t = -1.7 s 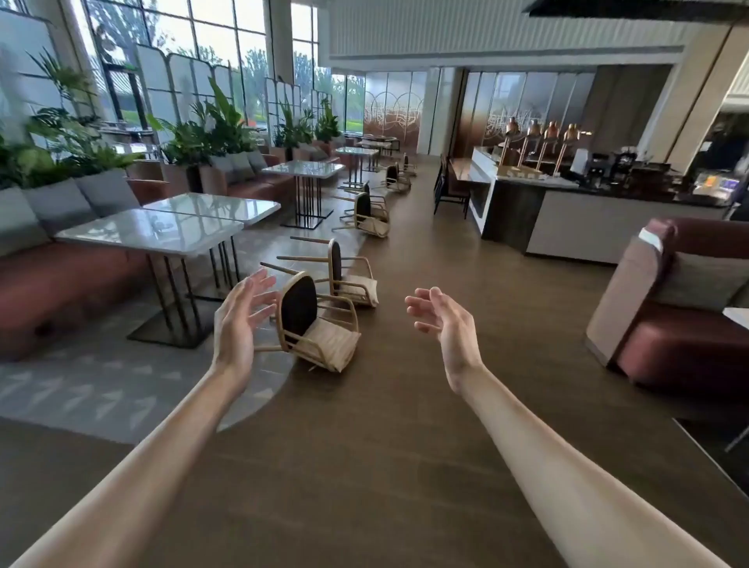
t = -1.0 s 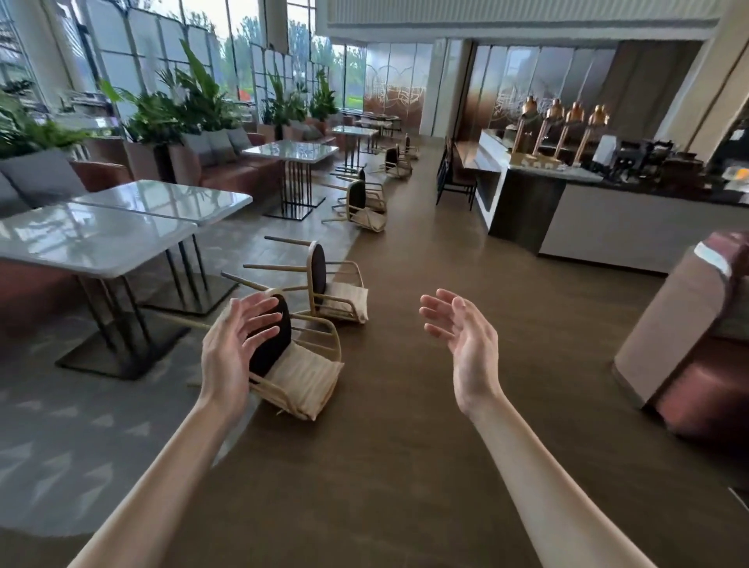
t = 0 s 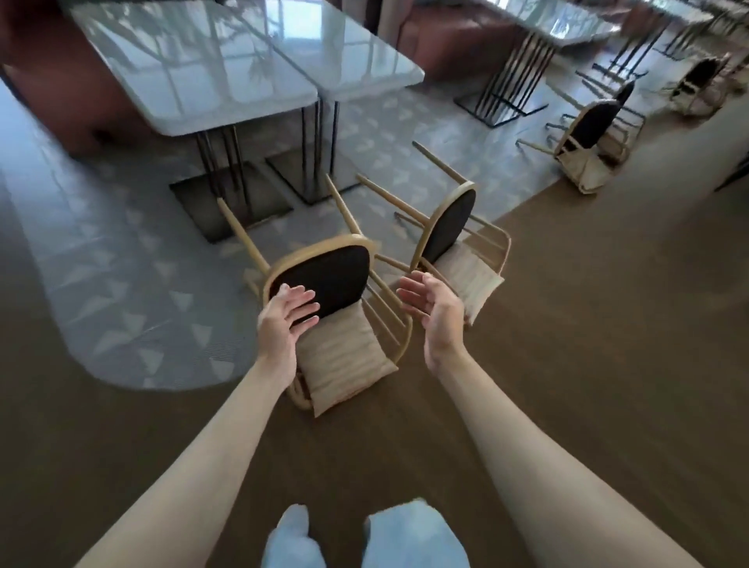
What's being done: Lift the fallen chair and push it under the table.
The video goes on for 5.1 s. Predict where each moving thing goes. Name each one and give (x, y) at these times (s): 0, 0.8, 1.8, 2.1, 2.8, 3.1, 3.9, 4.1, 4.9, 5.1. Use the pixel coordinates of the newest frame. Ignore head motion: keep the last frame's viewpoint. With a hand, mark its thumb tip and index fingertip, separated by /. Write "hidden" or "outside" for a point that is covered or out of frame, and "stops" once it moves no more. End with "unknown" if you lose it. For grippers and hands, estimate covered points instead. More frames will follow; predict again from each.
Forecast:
wooden chair with black seat and striped cushion: (331, 316) (331, 316) (323, 316) (321, 315) (325, 302) (328, 293) (301, 249) (296, 241) (256, 250) (256, 250)
left hand: (285, 287)/(307, 288) (356, 350)/(359, 358) (342, 389)/(343, 392) (342, 389)/(339, 395) (359, 374)/(353, 382) (374, 350)/(368, 369) (322, 237)/(319, 258) (310, 222)/(310, 235) (394, 212)/(400, 219) (448, 194)/(454, 198)
right hand: (427, 278)/(406, 276) (400, 322)/(394, 328) (366, 371)/(360, 380) (366, 371)/(362, 380) (383, 354)/(383, 366) (402, 327)/(410, 349) (354, 223)/(364, 239) (343, 209)/(354, 222) (426, 183)/(418, 196) (474, 182)/(466, 189)

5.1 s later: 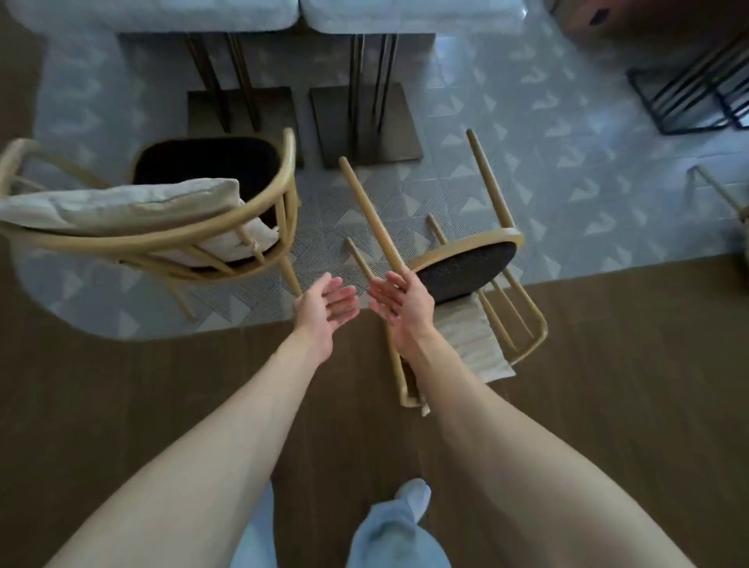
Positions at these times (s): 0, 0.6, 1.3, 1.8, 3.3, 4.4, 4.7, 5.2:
wooden chair with black seat and striped cushion: (454, 295) (454, 295) (454, 295) (438, 314) (504, 291) (495, 138) (501, 126) (621, 96)
left hand: (329, 278)/(344, 285) (482, 350)/(487, 352) (497, 372)/(497, 387) (449, 385)/(446, 386) (495, 368)/(495, 375) (468, 167)/(455, 196) (465, 153)/(456, 180) (689, 126)/(695, 136)
right hand: (397, 271)/(378, 278) (549, 347)/(542, 351) (528, 352)/(518, 370) (492, 365)/(474, 375) (553, 345)/(546, 370) (521, 166)/(526, 186) (523, 154)/(529, 173) (731, 142)/(703, 157)

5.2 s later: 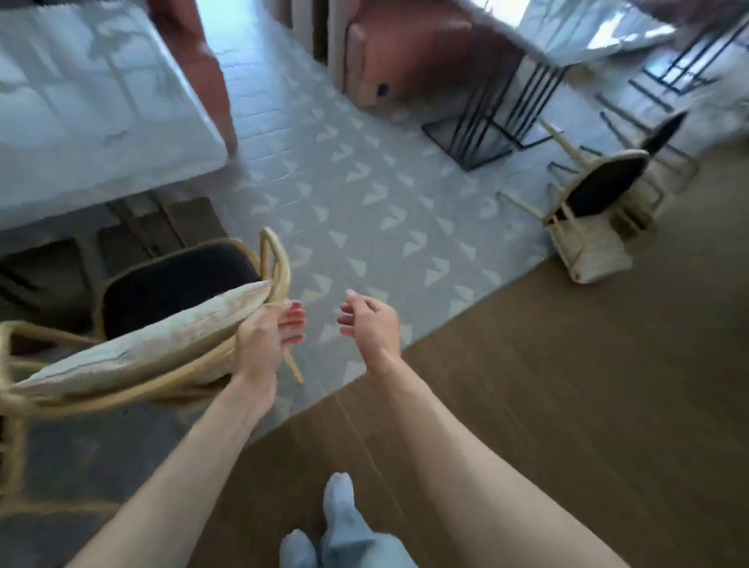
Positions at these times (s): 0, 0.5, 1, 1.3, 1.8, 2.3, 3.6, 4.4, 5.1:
wooden chair with black seat and striped cushion: (594, 211) (594, 211) (594, 211) (594, 211) (594, 211) (594, 211) (594, 211) (559, 226) (566, 224)
left hand: (284, 309)/(303, 309) outside outside outside outside outside (645, 223)/(643, 227) (592, 267)/(585, 274) (599, 265)/(584, 275)
right hand: (348, 296)/(338, 312) outside outside outside outside outside (652, 222)/(650, 226) (608, 260)/(597, 269) (615, 257)/(605, 262)

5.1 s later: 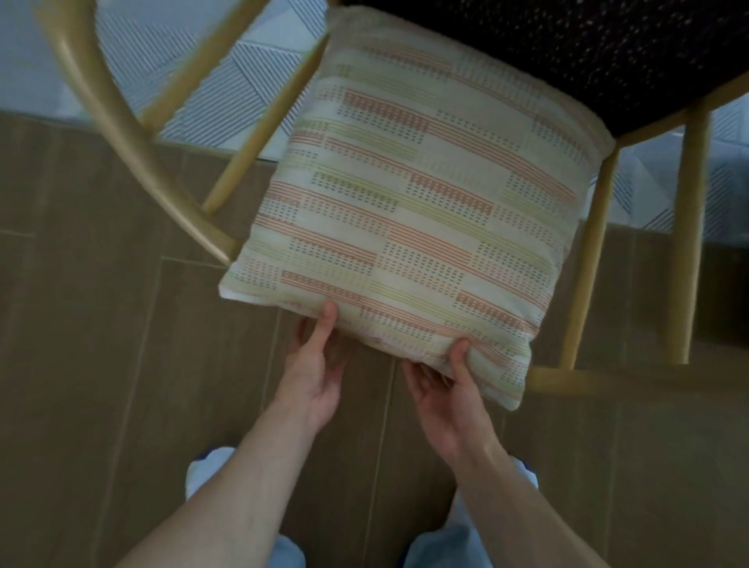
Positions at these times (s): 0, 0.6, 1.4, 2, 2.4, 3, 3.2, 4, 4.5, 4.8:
wooden chair with black seat and striped cushion: (451, 111) outside outside outside outside outside stops
left hand: (337, 307)/(326, 303) outside/(540, 424) unknown
right hand: (455, 341)/(445, 332) outside unknown

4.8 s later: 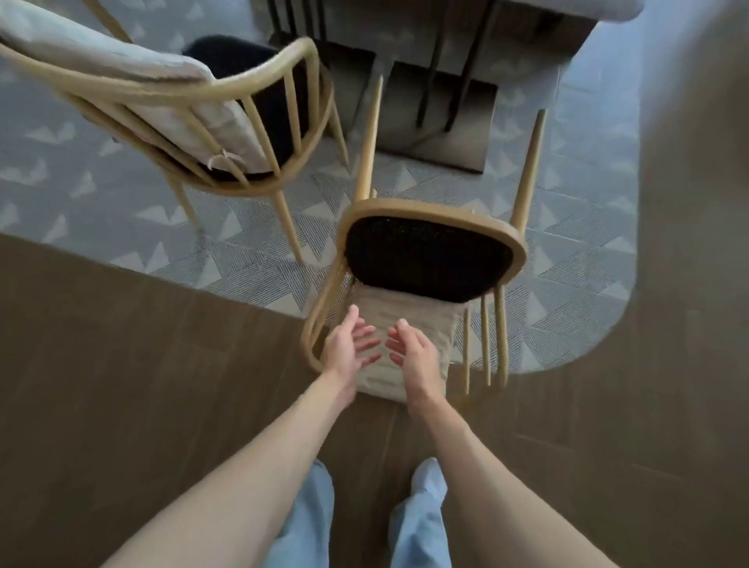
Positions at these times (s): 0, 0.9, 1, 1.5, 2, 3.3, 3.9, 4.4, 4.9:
wooden chair with black seat and striped cushion: (412, 293) (406, 297) (407, 297) (408, 293) (416, 267) (446, 118) (463, 91) outside outside
left hand: (357, 309)/(372, 324) (367, 379)/(366, 381) (366, 381)/(360, 376) (363, 381)/(356, 369) (358, 368)/(345, 367) (407, 132)/(382, 153) (404, 106)/(385, 138) unknown
right hand: (400, 323)/(387, 329) (403, 389)/(394, 390) (403, 389)/(402, 390) (404, 390)/(406, 386) (416, 378)/(418, 396) (491, 169)/(496, 215) (512, 130)/(520, 185) unknown

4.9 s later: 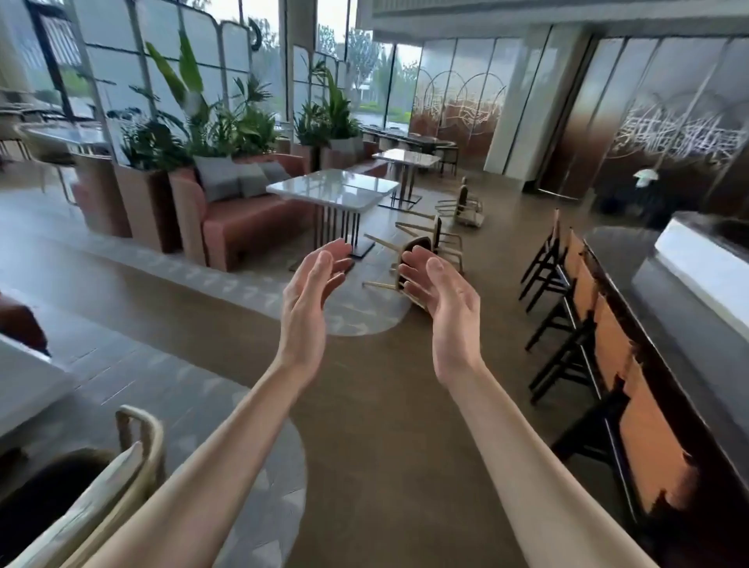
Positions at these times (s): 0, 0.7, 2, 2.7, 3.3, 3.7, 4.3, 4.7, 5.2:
wooden chair with black seat and striped cushion: (415, 267) (415, 267) (415, 267) (415, 267) (415, 267) (415, 267) (415, 267) (415, 267) (423, 284)
left hand: (328, 254)/(352, 243) (531, 242)/(538, 245) (529, 185)/(534, 190) (483, 181)/(487, 184) (455, 183)/(458, 185) (442, 213)/(443, 215) (439, 280)/(442, 287) (441, 298)/(442, 309) (436, 304)/(433, 313)
right hand: (429, 262)/(410, 251) (635, 247)/(616, 241) (572, 197)/(568, 195) (511, 181)/(507, 181) (474, 182)/(470, 183) (450, 209)/(448, 209) (446, 276)/(445, 282) (448, 294)/(448, 304) (445, 296)/(444, 304)

